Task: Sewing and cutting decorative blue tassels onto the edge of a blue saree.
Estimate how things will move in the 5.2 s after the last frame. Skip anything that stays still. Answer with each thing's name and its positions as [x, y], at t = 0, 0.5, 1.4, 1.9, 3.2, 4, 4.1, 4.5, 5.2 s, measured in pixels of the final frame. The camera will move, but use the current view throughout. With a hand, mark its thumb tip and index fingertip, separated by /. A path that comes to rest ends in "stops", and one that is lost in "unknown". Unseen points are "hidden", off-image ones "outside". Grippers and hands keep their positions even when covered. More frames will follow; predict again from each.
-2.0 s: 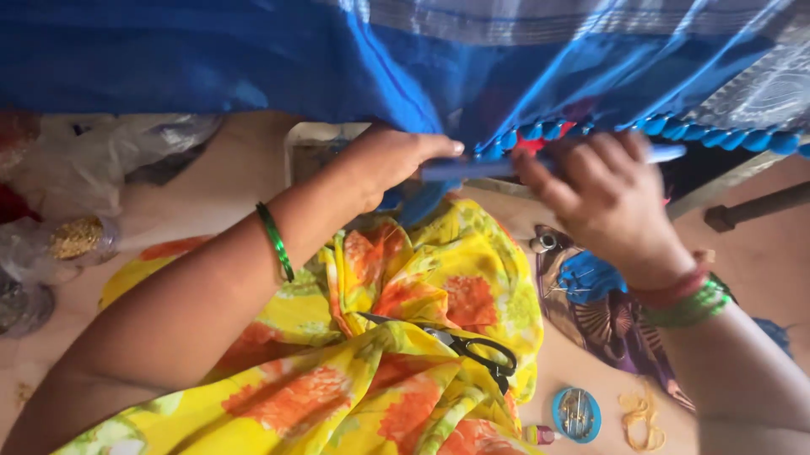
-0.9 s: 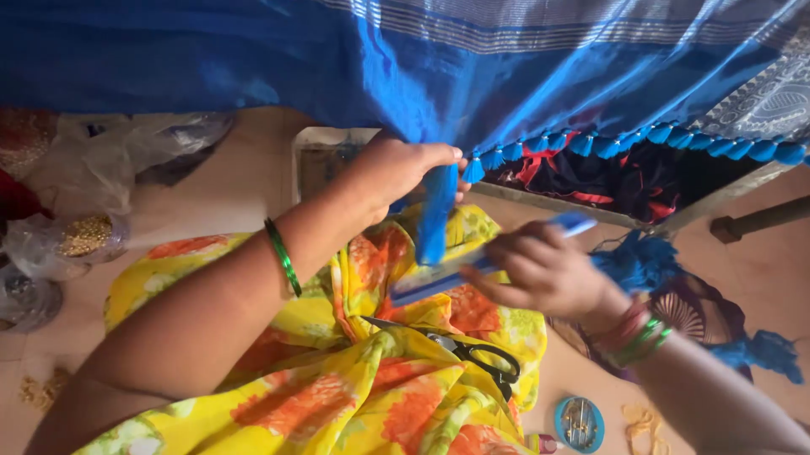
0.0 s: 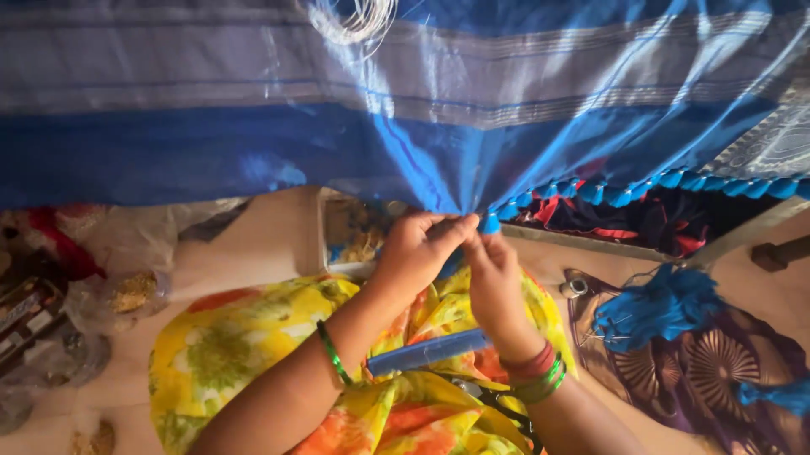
blue saree with silver stripes: [424, 111] [409, 105] [373, 83] [394, 95] [408, 150] [421, 147] [430, 142] [414, 126] [398, 120]
blue silk thread bundle: [453, 259] [449, 267] [450, 232] [445, 246] [429, 276] [429, 268] [433, 275] [430, 267] [450, 217]
silver thread strand: hidden hidden hidden [442, 146] [434, 236] [459, 219] [468, 227] [454, 231] [439, 213]
left hand: [467, 223]/[464, 223] [454, 249]/[448, 237] [457, 210]/[466, 215] [457, 214]/[466, 218] [444, 220]/[456, 222] [459, 219]/[467, 228] [467, 229]/[477, 234] [456, 226]/[459, 233] [444, 222]/[453, 210]
right hand: [469, 234]/[456, 230] [466, 213]/[458, 220] [408, 51]/[412, 13] [491, 245]/[478, 238] [452, 279]/[437, 247] [501, 252]/[495, 243] [494, 234]/[491, 225] [480, 225]/[465, 220] [429, 205]/[421, 202]

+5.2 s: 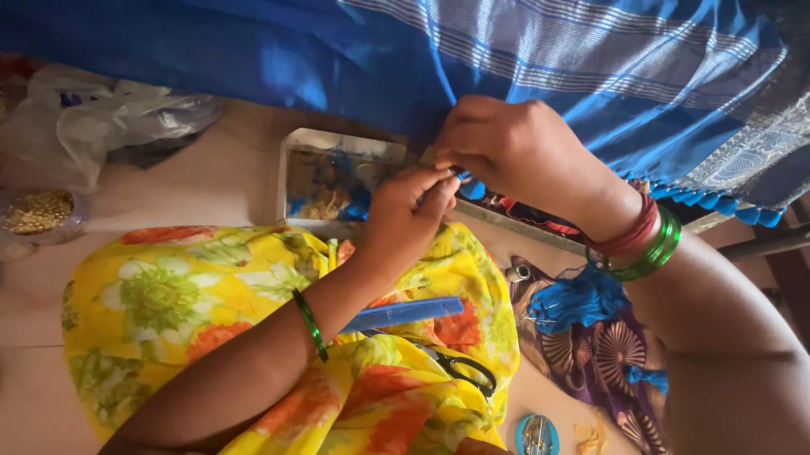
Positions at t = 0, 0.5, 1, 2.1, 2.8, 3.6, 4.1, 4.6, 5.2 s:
blue saree with silver stripes: [424, 66] [420, 66] [437, 88] [432, 58] [463, 82] [478, 77] [495, 94] stops
blue silk thread bundle: [458, 181] [439, 182] [435, 217] hidden [481, 188] [480, 188] [502, 199] [515, 205] [515, 205]
silver thread strand: [453, 173] [453, 161] [460, 178] hidden [475, 183] [475, 188] [467, 179] [464, 182] [455, 176]
left hand: [452, 185]/[460, 174] [455, 182]/[452, 170] [451, 195]/[450, 186] [452, 190]/[456, 167] [462, 195]/[461, 186] [463, 188]/[462, 181] [460, 187]/[442, 172] [453, 186]/[446, 180] [426, 158]/[432, 177]
right hand: [450, 162]/[443, 156] [459, 144]/[451, 122] [506, 189]/[500, 178] [458, 162]/[457, 152] [501, 228]/[495, 216] [494, 184]/[493, 176] [479, 185]/[477, 188] [479, 190]/[479, 194] [473, 190]/[474, 193]

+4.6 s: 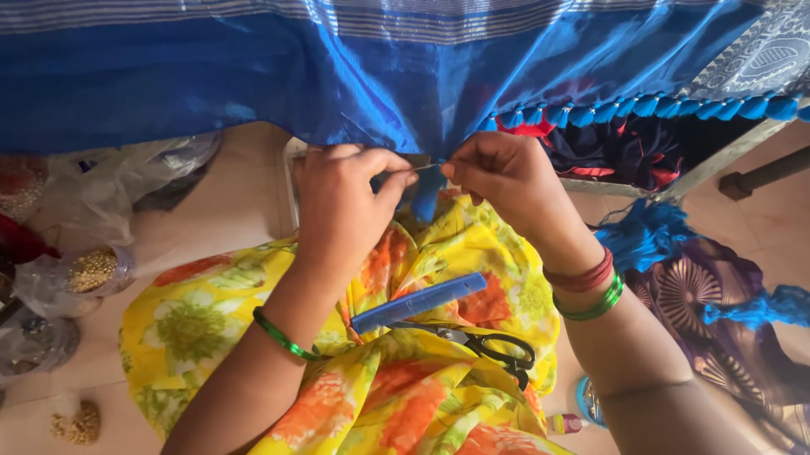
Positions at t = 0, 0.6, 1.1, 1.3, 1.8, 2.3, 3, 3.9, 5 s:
silver thread strand: [428, 166] [416, 162] [432, 164] [426, 165] [427, 173] [438, 171] [452, 186] [437, 154] [442, 168]
left hand: [414, 173]/[405, 168] [377, 151]/[391, 168] [424, 161]/[414, 164] [422, 172]/[421, 160] [428, 181]/[422, 179] [418, 189]/[417, 184] [443, 192]/[442, 183] [428, 179]/[422, 181] [449, 210]/[443, 200]
right hand: [448, 171]/[450, 174] [440, 172]/[443, 174] [441, 174]/[444, 174] [441, 174]/[443, 173] [439, 173]/[441, 166] [472, 173]/[469, 160] [462, 198]/[464, 192] [441, 186]/[427, 170] [452, 191]/[453, 184]

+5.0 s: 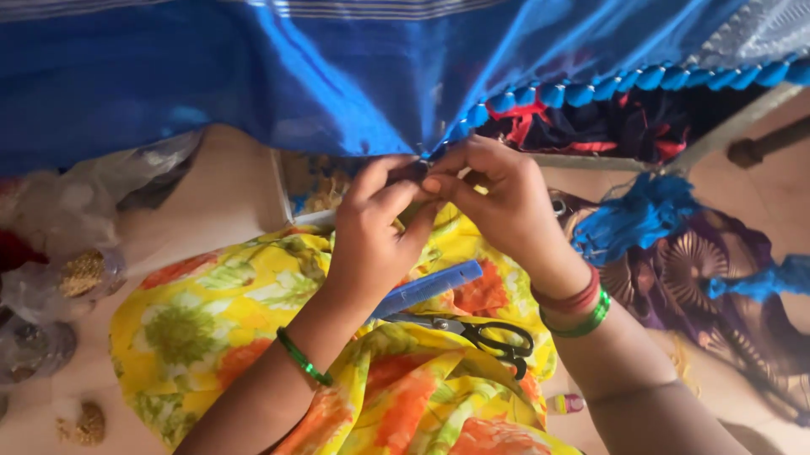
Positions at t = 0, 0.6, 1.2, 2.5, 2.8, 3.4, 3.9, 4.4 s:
blue silk thread bundle: [397, 210] [397, 210] [397, 210] [397, 210] [397, 210] [397, 210] [397, 210] [366, 212]
silver thread strand: [424, 159] [412, 175] [413, 161] [410, 151] [416, 170] [430, 169] [411, 175] [383, 171]
left hand: [434, 203]/[426, 192] [399, 192]/[397, 179] [390, 160]/[386, 160] [394, 182]/[384, 168] [410, 185]/[401, 179] [402, 177]/[394, 167] [394, 181]/[390, 181] [381, 179]/[377, 180]
right hand: [436, 182]/[436, 175] [433, 181]/[431, 173] [452, 167]/[437, 155] [427, 163]/[420, 153] [432, 179]/[427, 175] [468, 165]/[472, 165] [448, 199]/[438, 189] [481, 339]/[471, 324]

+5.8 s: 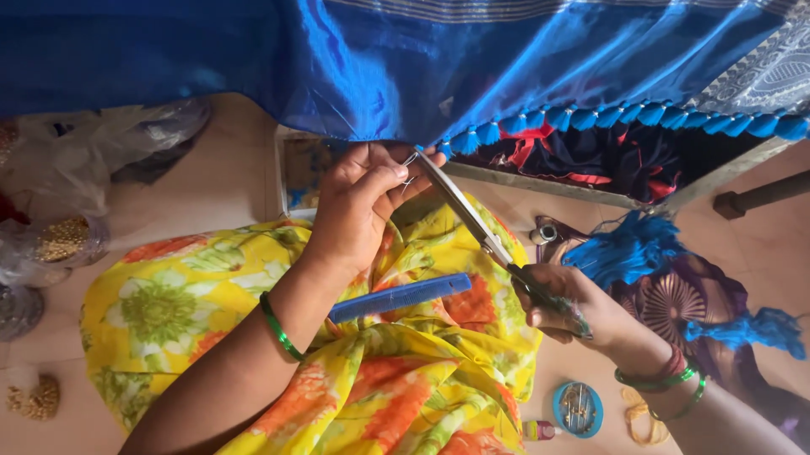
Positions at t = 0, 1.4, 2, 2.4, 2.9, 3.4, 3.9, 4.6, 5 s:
black-handled scissors: [499, 253] [565, 235] [522, 189] [493, 178] [513, 223] [456, 352] stops
blue saree with silver stripes: [411, 66] [422, 62] [411, 53] [394, 55] [399, 63] [399, 63] [399, 63] [422, 70] [403, 58]
blue silk thread bundle: [411, 171] [409, 182] [397, 202] [395, 187] [375, 190] [402, 231] [424, 203] [422, 213] [421, 219]
left hand: [398, 169]/[396, 168] [431, 142]/[439, 142] [416, 163]/[428, 166] [407, 163]/[422, 164] [389, 168]/[399, 168] [418, 215]/[437, 214] [413, 190]/[410, 167] [450, 160]/[464, 161] [400, 157]/[398, 146]
right hand: [528, 321]/[530, 310] [578, 305]/[582, 277] [537, 257]/[562, 220] [512, 249]/[548, 211] [537, 280]/[546, 249] [469, 334]/[443, 299] [478, 225]/[471, 217] [527, 213]/[550, 179] [433, 188]/[428, 196]

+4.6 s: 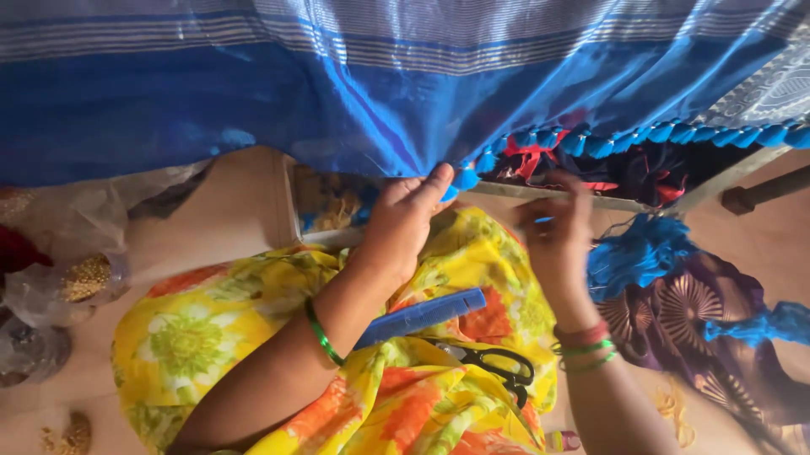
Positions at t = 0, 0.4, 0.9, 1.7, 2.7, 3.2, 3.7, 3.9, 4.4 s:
blue saree with silver stripes: [411, 86] [390, 78] [380, 80] [375, 78] [290, 71] [349, 80] [361, 88] [361, 93] [379, 80]
blue silk thread bundle: [420, 224] [417, 229] [407, 235] [404, 228] [394, 230] [410, 222] [476, 154] [461, 233] [414, 194]
sewing needle: hidden hidden [421, 204] [420, 195] [427, 178] [454, 164] hidden hidden hidden
left hand: [445, 170]/[459, 169] [395, 171]/[393, 161] [402, 196]/[410, 199] [404, 177]/[414, 197] [421, 177]/[426, 200] [417, 168]/[440, 190] [422, 195]/[432, 203] [418, 211]/[425, 199] [412, 194]/[428, 192]
right hand: [526, 215]/[546, 180] [432, 197]/[427, 205] [428, 208]/[421, 204] [421, 210]/[421, 199] [443, 177]/[438, 172] [477, 143]/[493, 145] [589, 42]/[619, 34] [627, 210]/[620, 231] [479, 172]/[436, 175]

